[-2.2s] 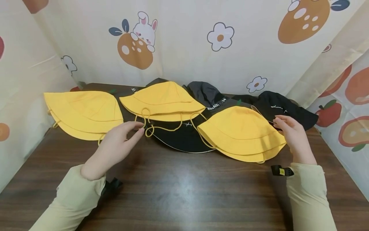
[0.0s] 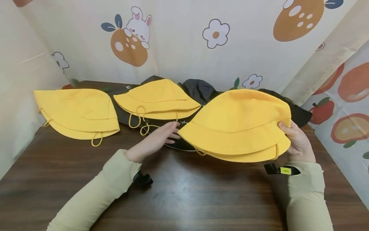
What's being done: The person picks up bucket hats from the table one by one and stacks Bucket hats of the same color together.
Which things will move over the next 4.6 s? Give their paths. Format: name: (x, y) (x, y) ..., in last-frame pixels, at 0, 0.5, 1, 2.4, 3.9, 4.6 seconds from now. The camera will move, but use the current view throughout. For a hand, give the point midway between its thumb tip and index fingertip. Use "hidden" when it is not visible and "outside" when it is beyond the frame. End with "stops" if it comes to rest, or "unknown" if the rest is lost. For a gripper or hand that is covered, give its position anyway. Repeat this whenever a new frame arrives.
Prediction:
yellow bucket hat: (239, 125) (220, 132) (207, 128) (154, 159) (126, 173) (131, 174)
left hand: (178, 124) (181, 134) (173, 122) (114, 146) (85, 162) (115, 140)
right hand: (280, 120) (262, 122) (254, 124) (194, 156) (170, 168) (179, 153)

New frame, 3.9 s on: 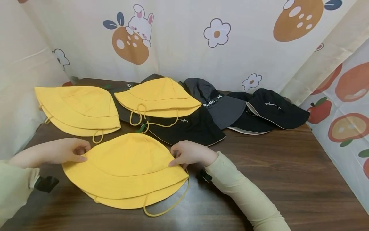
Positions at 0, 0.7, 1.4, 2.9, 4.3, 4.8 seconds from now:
yellow bucket hat: (159, 97) (159, 97) (159, 97) (157, 97) (177, 86) (174, 80)
left hand: (87, 159) (117, 137) (123, 139) (124, 141) (123, 137) (120, 107)
right hand: (172, 165) (180, 150) (194, 132) (181, 99) (194, 88) (197, 79)

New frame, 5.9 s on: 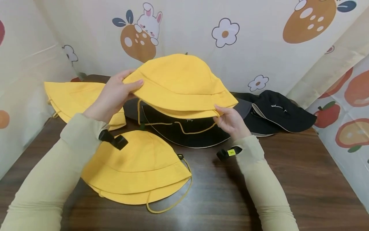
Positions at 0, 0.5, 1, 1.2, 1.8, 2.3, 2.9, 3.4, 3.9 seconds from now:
yellow bucket hat: (180, 86) (186, 101) (178, 110) (175, 116) (150, 138) (140, 151) (133, 155) (133, 163) (132, 162)
left hand: (143, 76) (162, 83) (156, 94) (148, 97) (98, 129) (90, 145) (79, 143) (83, 153) (79, 152)
right hand: (214, 103) (228, 104) (213, 119) (212, 128) (197, 137) (184, 150) (180, 150) (178, 159) (179, 159)

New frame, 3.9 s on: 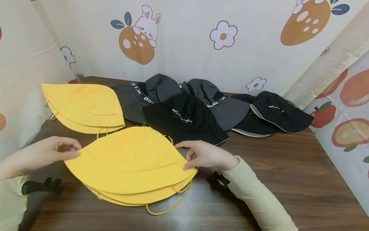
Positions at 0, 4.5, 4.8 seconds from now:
yellow bucket hat: (131, 163) (137, 178) (137, 178)
yellow bucket hat: (85, 108) (142, 108) (149, 109)
left hand: (78, 154) (115, 107) (123, 108)
right hand: (178, 160) (173, 126) (171, 130)

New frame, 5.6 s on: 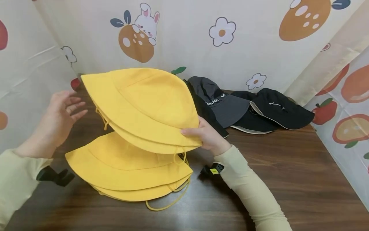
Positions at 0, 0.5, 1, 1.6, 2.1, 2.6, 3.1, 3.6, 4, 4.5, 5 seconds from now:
yellow bucket hat: (147, 109) (144, 125) (137, 137) (130, 154) (126, 156) (125, 160) (130, 161) (138, 165) stops
left hand: (70, 93) (98, 113) (90, 134) (85, 150) unknown
right hand: (179, 128) (177, 136) (177, 139) (172, 154) (174, 157) (173, 161) (177, 160) (183, 155) (203, 144) (214, 135) (228, 125)

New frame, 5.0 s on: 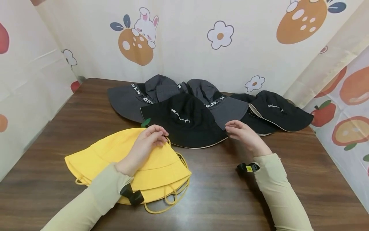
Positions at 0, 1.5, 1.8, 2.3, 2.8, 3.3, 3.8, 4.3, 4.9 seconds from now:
black bucket hat with white script: (184, 120) (185, 121) (192, 116) (215, 117) (219, 120) (220, 120) (219, 126) (230, 141) (235, 161)
left hand: (164, 133) (164, 135) (165, 134) (167, 104) (184, 111) (188, 106) (208, 111) (209, 126) (209, 143)
right hand: (227, 127) (219, 126) (227, 121) (248, 117) (251, 118) (262, 119) (248, 126) (257, 137) (259, 153)

